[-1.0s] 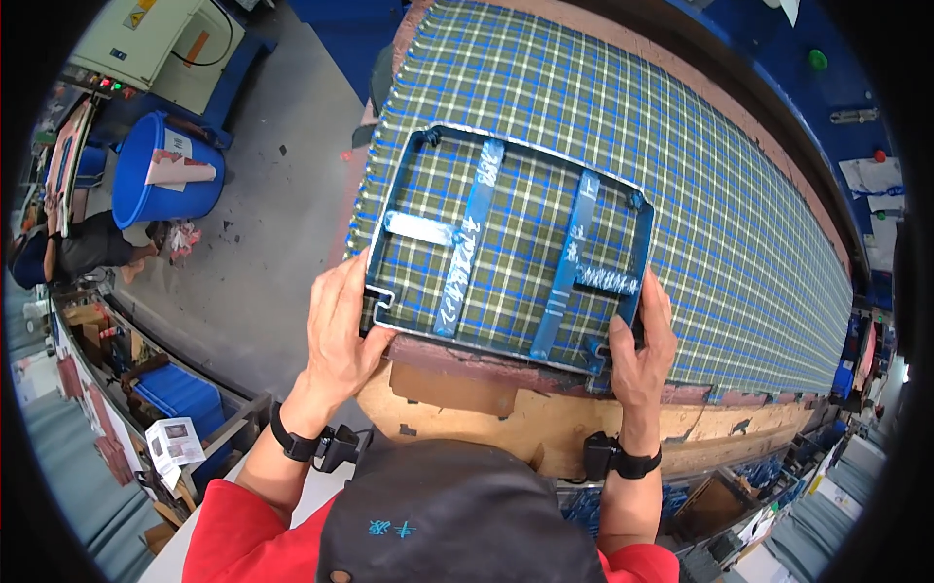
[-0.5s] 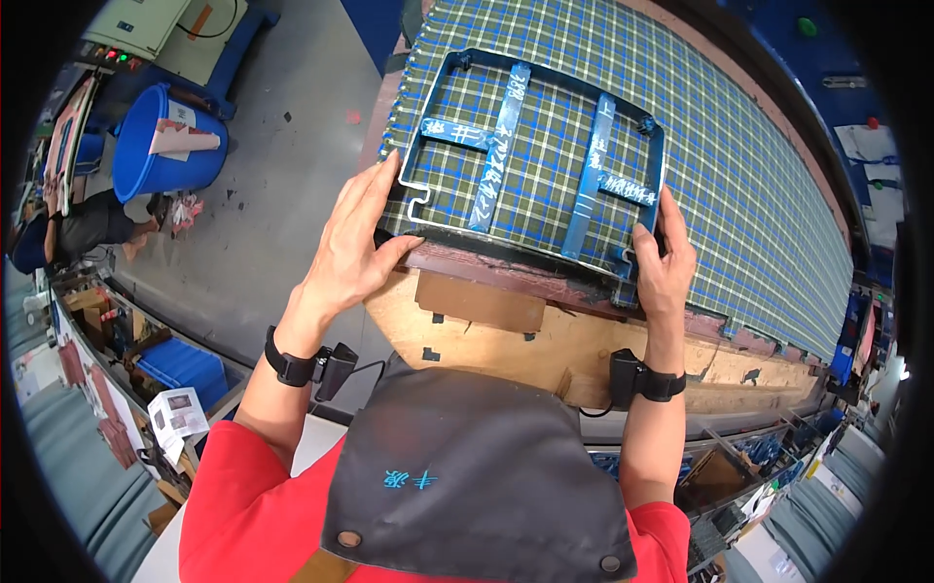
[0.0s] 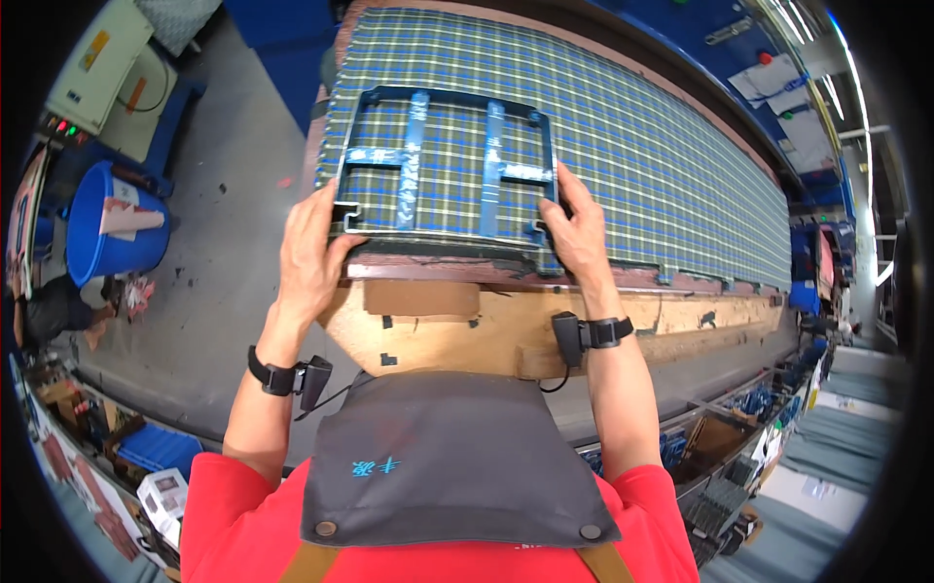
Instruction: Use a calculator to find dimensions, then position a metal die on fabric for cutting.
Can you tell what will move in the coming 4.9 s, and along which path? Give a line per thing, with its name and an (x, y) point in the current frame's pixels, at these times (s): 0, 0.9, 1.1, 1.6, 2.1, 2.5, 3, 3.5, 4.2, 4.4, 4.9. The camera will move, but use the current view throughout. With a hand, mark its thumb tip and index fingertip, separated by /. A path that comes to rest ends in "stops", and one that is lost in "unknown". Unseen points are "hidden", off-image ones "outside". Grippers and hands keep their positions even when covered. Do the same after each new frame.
blue metal cutting die: (450, 168) (451, 165) (448, 165) (447, 155) (437, 140) (452, 246) hidden hidden hidden hidden hidden
wooden sliding press table: (562, 324) (562, 324) (562, 324) (594, 342) (577, 329) (648, 331) (700, 332) (711, 405) (701, 446) (701, 446) (708, 428)
plaid fabric stack: (620, 153) (620, 153) (620, 153) (630, 171) (618, 176) (655, 210) (691, 248) (657, 274) (607, 293) (612, 294) (623, 296)
left hand: (350, 233)/(337, 179) (364, 234)/(334, 172) (357, 235)/(331, 173) (359, 223)/(335, 168) (425, 278)/(420, 253) (521, 322)/(518, 318) (476, 291)/(462, 299) (531, 308)/(516, 314) (690, 282)/(722, 250) (693, 279)/(722, 246) (575, 332)/(586, 315)
right hand: (546, 204)/(553, 163) (554, 196)/(567, 161) (627, 258)/(632, 237) (647, 301)/(646, 299) (645, 301)/(642, 299) (630, 318)/(632, 315) (653, 322)/(657, 317) (713, 301)/(719, 282) (792, 266)/(806, 261) (792, 269)/(806, 262) (718, 302)/(720, 294)

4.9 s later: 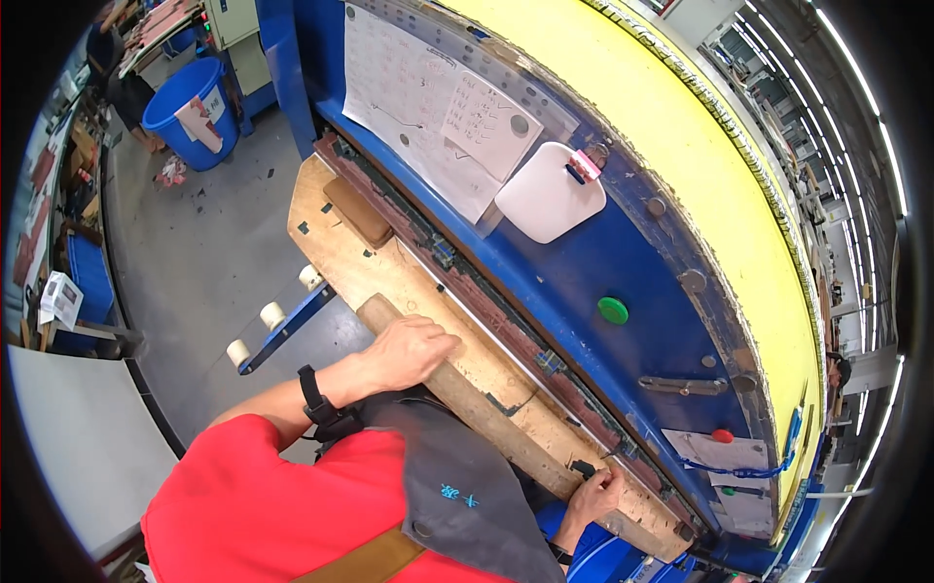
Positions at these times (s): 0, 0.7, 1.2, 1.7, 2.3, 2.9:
blue metal cutting die: hidden hidden hidden (435, 217) (435, 162) (430, 168)
wooden sliding press table: (482, 382) (469, 461) (536, 477) (554, 475) (556, 413) (556, 397)
plaid fabric stack: (500, 324) (514, 347) (578, 379) (609, 383) (608, 314) (620, 313)
left hand: (445, 355)/(464, 342) (448, 336)/(445, 332) (439, 328)/(435, 323) (429, 335)/(427, 328) (398, 228)/(411, 224) (371, 132)/(383, 119)
right hand: (612, 472)/(618, 466) (602, 454)/(603, 452) (581, 441)/(581, 444) (577, 450)/(575, 455) (582, 462)/(580, 461) (584, 470)/(581, 471)

